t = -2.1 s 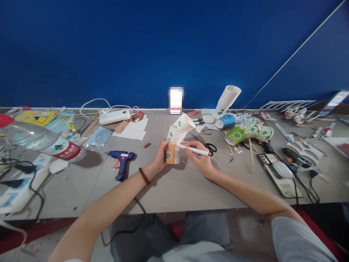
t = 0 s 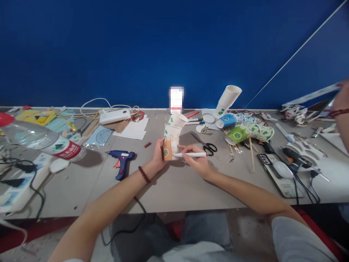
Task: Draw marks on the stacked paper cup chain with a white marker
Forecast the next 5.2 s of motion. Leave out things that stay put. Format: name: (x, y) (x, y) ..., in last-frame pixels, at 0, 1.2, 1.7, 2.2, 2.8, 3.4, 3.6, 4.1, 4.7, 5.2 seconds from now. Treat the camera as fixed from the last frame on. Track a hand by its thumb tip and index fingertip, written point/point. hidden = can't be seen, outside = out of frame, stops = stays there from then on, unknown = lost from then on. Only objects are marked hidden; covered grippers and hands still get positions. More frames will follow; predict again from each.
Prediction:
right hand: (182, 154)/(183, 155) (186, 149)/(186, 148) (186, 148)/(185, 147) (184, 151)/(186, 152) (181, 157)/(184, 160) (185, 150)/(185, 149) stops

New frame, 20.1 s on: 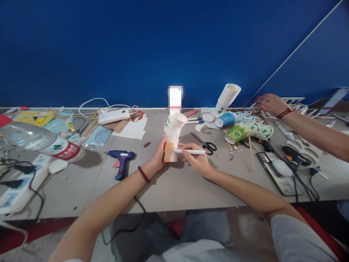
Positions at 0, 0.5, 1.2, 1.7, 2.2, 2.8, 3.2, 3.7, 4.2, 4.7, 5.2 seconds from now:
right hand: (182, 150)/(180, 152) (182, 152)/(181, 156) (182, 151)/(182, 155) (183, 149)/(181, 149) (183, 149)/(182, 152) (182, 151)/(184, 155) (183, 149)/(183, 152) (182, 153)/(183, 157) stops

